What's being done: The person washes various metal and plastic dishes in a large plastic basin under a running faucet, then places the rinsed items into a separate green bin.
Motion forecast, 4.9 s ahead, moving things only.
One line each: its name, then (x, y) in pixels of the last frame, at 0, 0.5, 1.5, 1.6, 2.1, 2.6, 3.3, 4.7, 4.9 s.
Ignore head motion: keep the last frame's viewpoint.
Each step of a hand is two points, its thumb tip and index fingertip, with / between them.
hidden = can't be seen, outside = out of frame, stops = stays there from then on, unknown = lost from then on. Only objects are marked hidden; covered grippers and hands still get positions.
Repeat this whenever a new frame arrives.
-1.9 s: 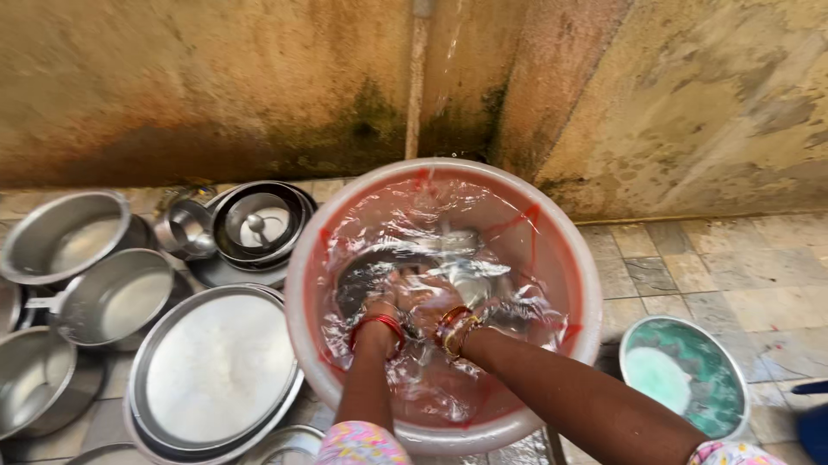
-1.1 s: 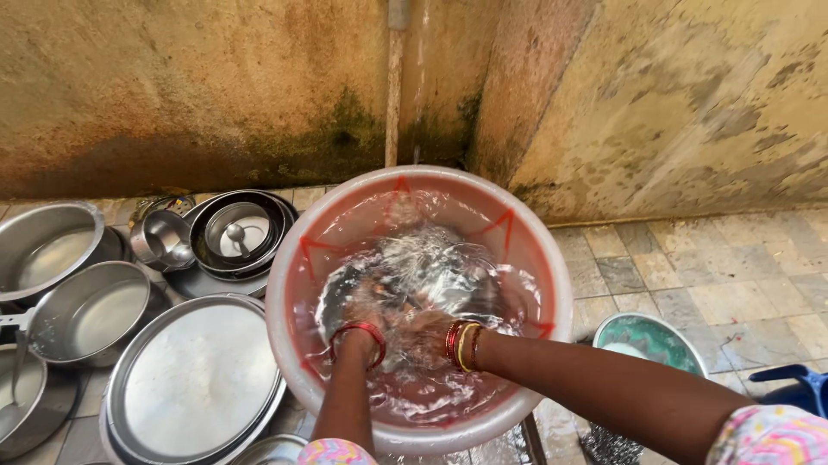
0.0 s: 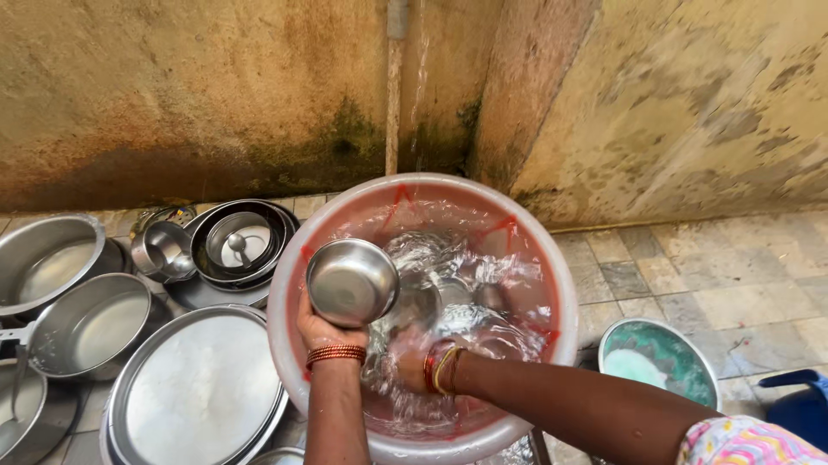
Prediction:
small steel bowl: (352, 282) (352, 279) (329, 239) (288, 172) (229, 416) outside hidden hidden hidden
wide steel bowl: (408, 314) (442, 325) (453, 251) (446, 192) (444, 323) (382, 365) hidden hidden hidden
left hand: (298, 283)/(320, 265) (376, 309)/(369, 279) (295, 219)/(305, 209) (249, 154)/(263, 143) (159, 367)/(200, 359) outside unknown
right hand: (399, 372)/(399, 365) (448, 392)/(440, 379) (478, 197)/(465, 205) (484, 149)/(465, 157) (475, 288)/(461, 289) (412, 313)/(381, 305) unknown

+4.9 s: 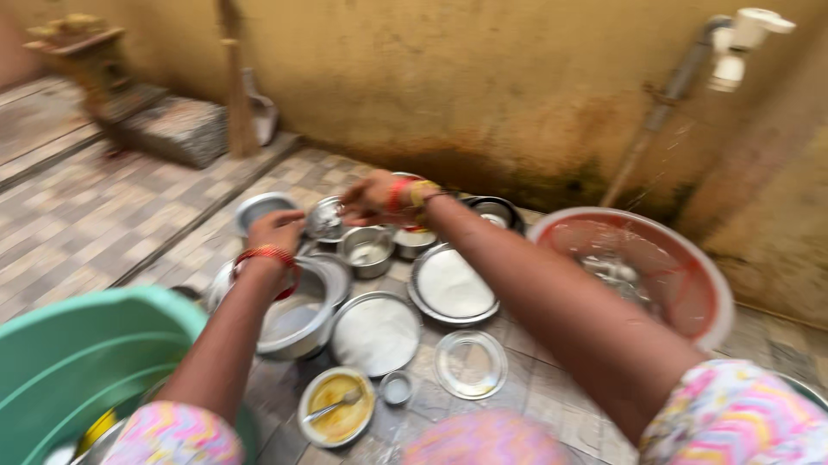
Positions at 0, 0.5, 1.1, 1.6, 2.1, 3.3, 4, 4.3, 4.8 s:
long steel ladle: hidden hidden hidden (554, 253) (542, 255) (546, 261) (546, 292) (535, 267) (548, 267)
steel tumbler: hidden hidden hidden hidden hidden hidden hidden (562, 270) (567, 290)
left hand: (300, 224)/(302, 216) (599, 284)/(589, 287) (579, 274)/(576, 269) (550, 248)/(543, 256) (551, 252)/(543, 254) (545, 260)/(536, 263) (546, 266)/(540, 271) (554, 269)/(548, 274) (558, 271)/(555, 279)
right hand: (358, 221)/(348, 214) (623, 303)/(617, 297) (580, 274)/(579, 271) (559, 267)/(560, 265) (572, 292)/(574, 306) (580, 322)/(584, 324) (561, 272)/(572, 288) (567, 284)/(579, 294) (586, 267)/(583, 277)

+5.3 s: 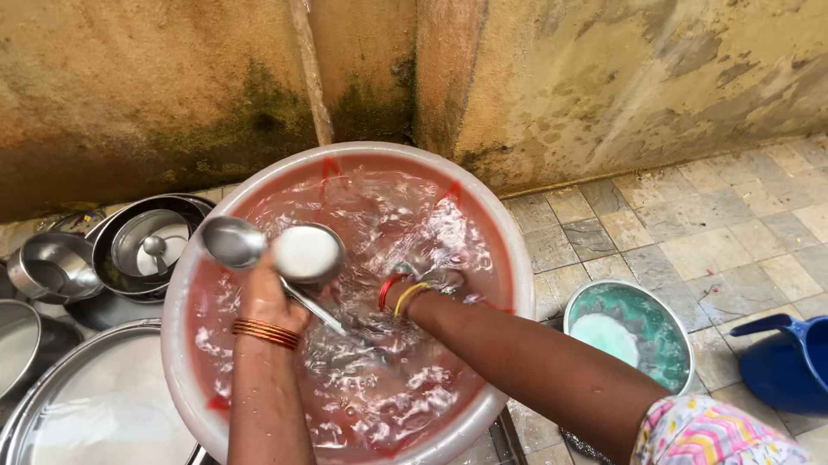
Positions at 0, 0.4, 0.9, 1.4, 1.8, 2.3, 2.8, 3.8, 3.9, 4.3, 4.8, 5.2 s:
long steel ladle: (282, 282) (313, 302) (321, 325) (325, 323) (314, 326) (330, 312) (257, 319) outside outside outside outside outside
steel tumbler: (308, 254) (309, 264) (327, 274) (336, 280) (326, 280) (332, 268) (317, 287) outside outside outside outside outside
small steel plate: hidden hidden (366, 277) (366, 259) (358, 258) (359, 242) (369, 273) outside outside outside outside outside
tiny steel cup: hidden hidden hidden hidden hidden (424, 278) (407, 343) (429, 402) (329, 327) outside hidden hidden
left hand: (273, 242)/(291, 245) (273, 244)/(302, 239) (297, 251)/(313, 252) (321, 253)/(328, 253) (310, 256)/(320, 257) (309, 245)/(320, 243) (294, 281)/(315, 280) outside outside outside outside outside
right hand: (364, 313)/(376, 300) (345, 345)/(358, 332) (361, 246)/(373, 252) (384, 238)/(393, 237) (407, 286)/(429, 272) (425, 303)/(440, 295) (396, 330)/(408, 336) (358, 414)/(406, 336) (199, 461)/(338, 276) outside/(136, 337) unknown

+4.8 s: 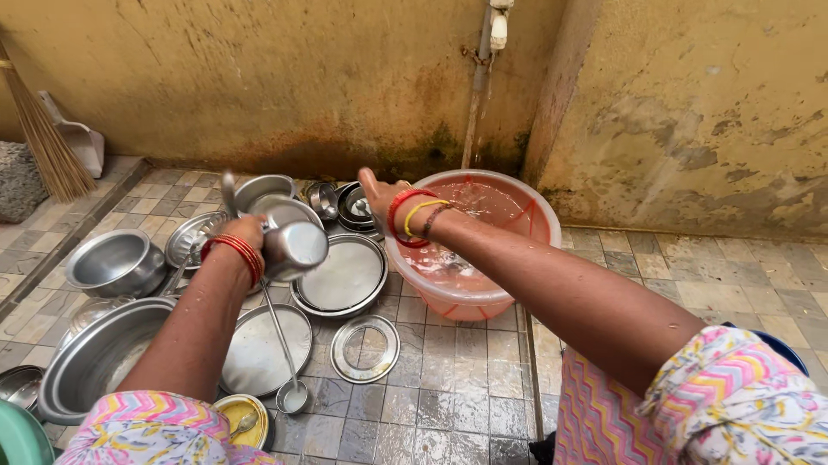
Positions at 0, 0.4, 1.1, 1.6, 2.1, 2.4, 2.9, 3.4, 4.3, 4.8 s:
long steel ladle: (259, 278) (259, 270) (257, 267) (159, 334) outside outside hidden hidden hidden hidden
steel tumbler: (294, 249) (291, 244) (304, 243) (169, 285) outside outside hidden hidden hidden hidden
small steel plate: (287, 217) (285, 214) (279, 201) (178, 257) outside hidden hidden hidden hidden hidden
tiny steel cup: hidden hidden hidden (259, 204) outside outside hidden hidden hidden hidden
left hand: (261, 208)/(262, 221) (256, 219)/(246, 232) (259, 206)/(255, 217) (147, 255)/(165, 263) outside outside outside (358, 210)/(347, 205) (443, 252)/(443, 260) (436, 231)/(446, 234)
right hand: (375, 202)/(370, 179) (358, 188)/(341, 159) (360, 176)/(341, 145) (274, 195)/(236, 158) outside outside (82, 404)/(26, 407) (398, 187)/(387, 179) (456, 247)/(462, 242) (443, 236)/(442, 223)

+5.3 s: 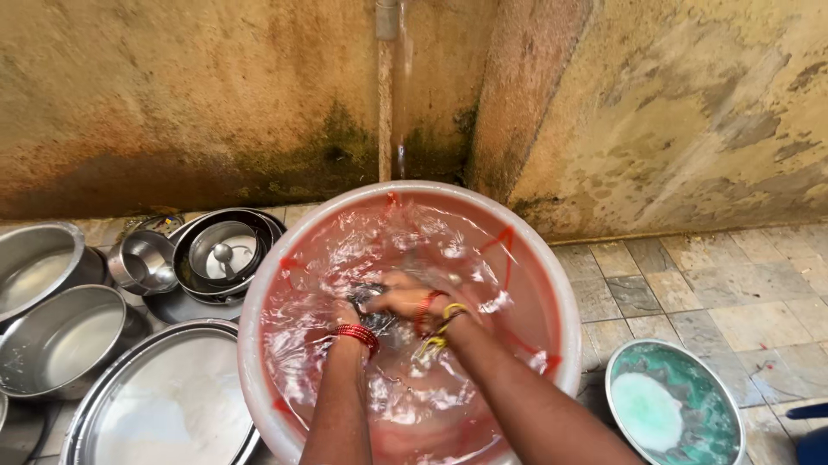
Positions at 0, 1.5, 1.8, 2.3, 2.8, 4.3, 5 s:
round steel container: (403, 384) (403, 384) (403, 384) hidden hidden (334, 244) (371, 268)
small steel lid: (370, 304) (373, 316) (360, 308) (374, 315) (364, 306) (312, 312) (331, 316)
left hand: (353, 296)/(366, 304) (351, 287)/(355, 303) (340, 285)/(347, 298) (340, 282)/(351, 289) (339, 274)/(350, 277) (317, 267)/(329, 277) (324, 264)/(333, 278)
right hand: (368, 304)/(377, 306) (381, 296)/(387, 296) (409, 327)/(415, 329) (379, 371)/(383, 371) (381, 389)/(384, 386) (360, 343)/(360, 333) (384, 288)/(385, 280)

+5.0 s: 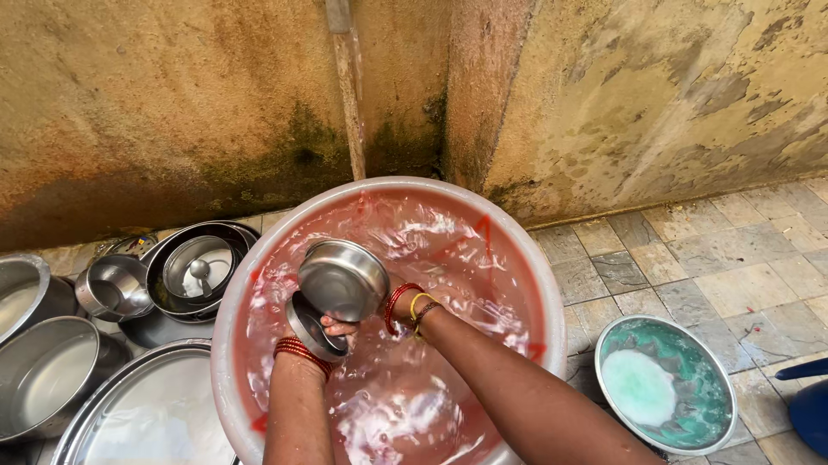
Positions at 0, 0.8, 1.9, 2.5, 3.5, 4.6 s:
round steel container: (343, 278) (318, 273) (144, 221) outside hidden hidden
small steel lid: (314, 328) (306, 323) (164, 245) outside hidden hidden
steel spoon: hidden (371, 320) (109, 287) outside hidden hidden
left hand: (303, 276)/(313, 289) (285, 262)/(299, 275) (28, 151)/(103, 175) outside/(104, 455) unknown
right hand: (369, 293)/(369, 285) (405, 285)/(406, 289) (370, 216)/(356, 220) outside unknown

